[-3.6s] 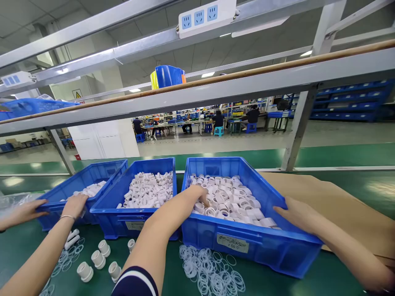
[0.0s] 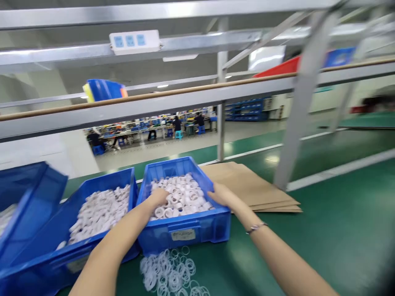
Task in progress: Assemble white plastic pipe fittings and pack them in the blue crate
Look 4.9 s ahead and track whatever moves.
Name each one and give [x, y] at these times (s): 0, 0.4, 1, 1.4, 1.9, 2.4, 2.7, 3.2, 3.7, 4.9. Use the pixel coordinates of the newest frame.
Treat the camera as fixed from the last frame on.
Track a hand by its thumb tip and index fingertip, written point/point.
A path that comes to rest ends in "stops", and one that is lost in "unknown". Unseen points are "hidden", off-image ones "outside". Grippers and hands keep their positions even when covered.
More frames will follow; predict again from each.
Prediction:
white threaded pipe fitting: [77, 291] [77, 291] [77, 291] [77, 291] [77, 291] outside outside outside outside outside
white plastic ring nut: hidden hidden hidden hidden outside [79, 285] outside outside outside outside
bunch of white ring nuts: hidden [160, 174] [132, 235] outside outside outside outside outside outside outside
left hand: [168, 202]/[166, 197] [162, 176]/[160, 176] unknown
right hand: [206, 191]/[208, 189] [206, 183]/[209, 179] unknown

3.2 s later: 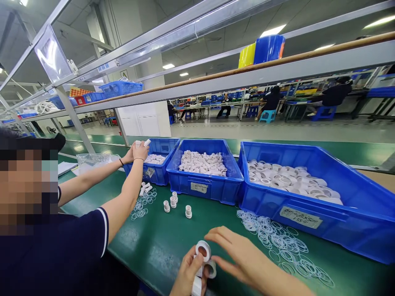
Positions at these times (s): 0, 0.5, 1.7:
white threaded pipe fitting: [218, 226] [230, 240] [230, 240]
white threaded pipe fitting: [188, 211] [188, 213] [218, 236]
white plastic ring nut: [218, 226] [230, 243] [230, 243]
white plastic ring nut: [202, 251] [188, 207] [218, 240]
bunch of white ring nuts: [203, 271] [190, 265] [173, 260]
left hand: [200, 252]/[207, 254] [188, 245]/[190, 239] [168, 238]/[178, 237]
right hand: [215, 254]/[207, 244] [193, 213]/[187, 208] [177, 195]/[176, 191]

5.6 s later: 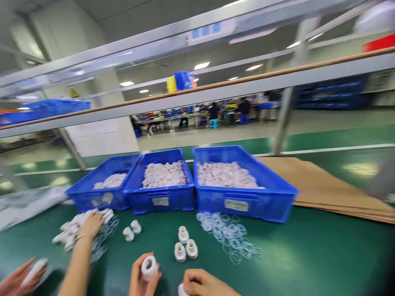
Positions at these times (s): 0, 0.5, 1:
white threaded pipe fitting: [128, 234] [128, 234] [127, 246]
white plastic ring nut: [183, 291] [176, 288] [169, 284]

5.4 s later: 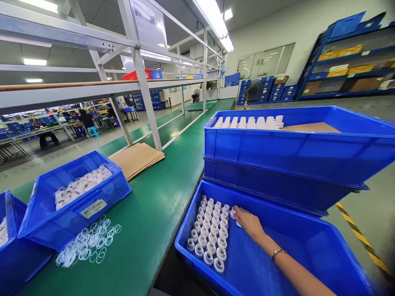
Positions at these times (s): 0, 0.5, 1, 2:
right hand: [237, 214]/[234, 212] [232, 220]/[229, 218] [107, 282]/[101, 283] outside

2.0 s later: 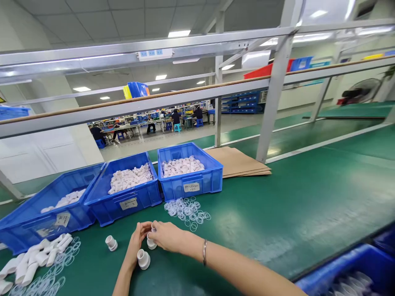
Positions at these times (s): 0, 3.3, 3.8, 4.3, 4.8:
right hand: [156, 242]/[152, 238] outside outside outside outside

